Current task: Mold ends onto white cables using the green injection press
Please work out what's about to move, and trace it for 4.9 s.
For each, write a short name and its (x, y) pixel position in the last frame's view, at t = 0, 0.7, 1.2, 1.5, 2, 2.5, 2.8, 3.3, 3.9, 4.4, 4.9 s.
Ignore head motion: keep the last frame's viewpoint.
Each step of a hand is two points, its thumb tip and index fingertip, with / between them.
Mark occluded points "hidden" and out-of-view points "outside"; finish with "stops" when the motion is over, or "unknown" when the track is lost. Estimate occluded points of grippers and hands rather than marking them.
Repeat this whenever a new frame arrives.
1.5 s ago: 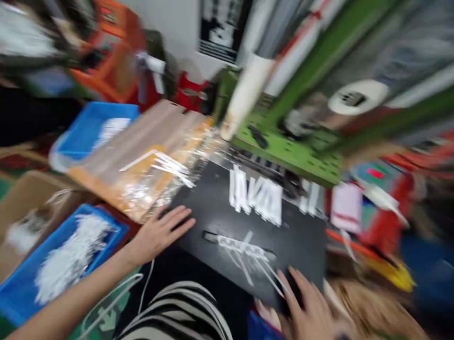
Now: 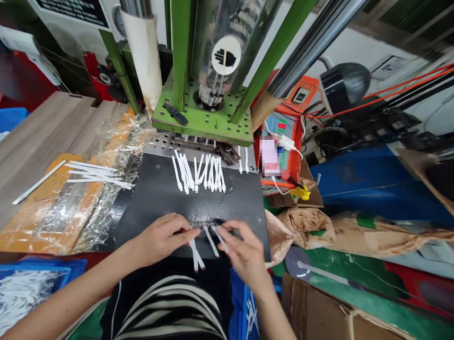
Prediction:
metal cable holder bar: (203, 224) (181, 230) (181, 230) (181, 230) (181, 230) (181, 230) (181, 230) (181, 230) (181, 230) (181, 230) (193, 227)
short white cable: hidden hidden hidden (179, 200) (218, 245) (215, 251) (210, 245) stops
short white cable: hidden hidden hidden (101, 183) (178, 235) (197, 246) (195, 242) stops
short white cable: hidden hidden hidden hidden hidden hidden hidden hidden (156, 249) (153, 252) (171, 234)
short white cable: hidden hidden hidden hidden hidden hidden hidden hidden (115, 156) (113, 161) (232, 225)
left hand: (186, 235)/(198, 232) (153, 181)/(155, 183) (109, 176)/(110, 179) (107, 185)/(114, 175) (181, 223)/(187, 222) (192, 234)/(194, 231) (140, 195)/(146, 192) (136, 225)/(148, 226) (147, 237)/(158, 233) (154, 242)/(163, 237) (178, 231)/(181, 229)
right hand: (229, 238)/(221, 227) (214, 171)/(217, 171) (132, 183)/(129, 183) (189, 208)/(183, 210) (208, 234)/(202, 233) (207, 233)/(201, 235) (196, 210)/(185, 212) (110, 169)/(109, 173) (124, 174)/(126, 169) (128, 171)/(127, 172) (215, 228)/(211, 232)

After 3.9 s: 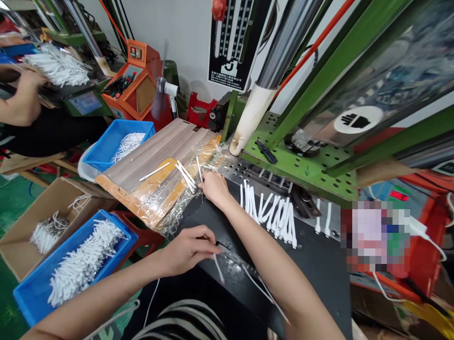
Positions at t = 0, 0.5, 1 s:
metal cable holder bar: (238, 261) (238, 261) (251, 268)
short white cable: (219, 268) (216, 269) (229, 260)
short white cable: (199, 169) (198, 173) (301, 294)
left hand: (214, 251)/(222, 253) (219, 260)/(226, 259) (236, 261)/(240, 261)
right hand: (200, 184)/(202, 181) (205, 184)/(204, 184) (276, 283)/(270, 284)

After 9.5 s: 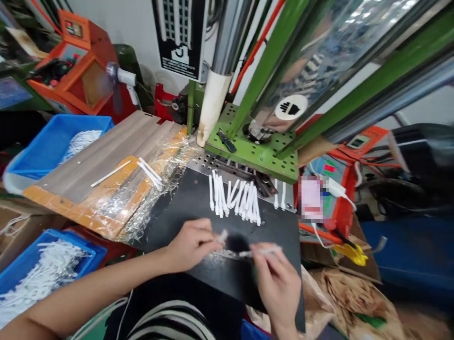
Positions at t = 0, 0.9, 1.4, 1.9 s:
bunch of molded white cables: (235, 198) (230, 197) (228, 187) (134, 180)
left hand: (220, 238)/(217, 247) (235, 194)/(229, 202) (230, 196)/(225, 201) (138, 181)/(158, 182)
right hand: (252, 247)/(244, 247) (229, 195)/(232, 190) unknown

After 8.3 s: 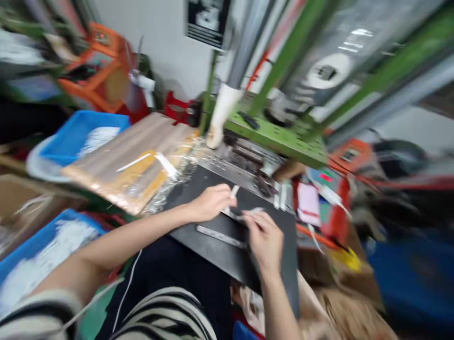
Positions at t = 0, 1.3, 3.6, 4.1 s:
left hand: (236, 202)/(235, 210) (42, 250)/(43, 253) unknown
right hand: (247, 217)/(240, 215) (97, 276)/(91, 286) (112, 202)/(114, 202) unknown

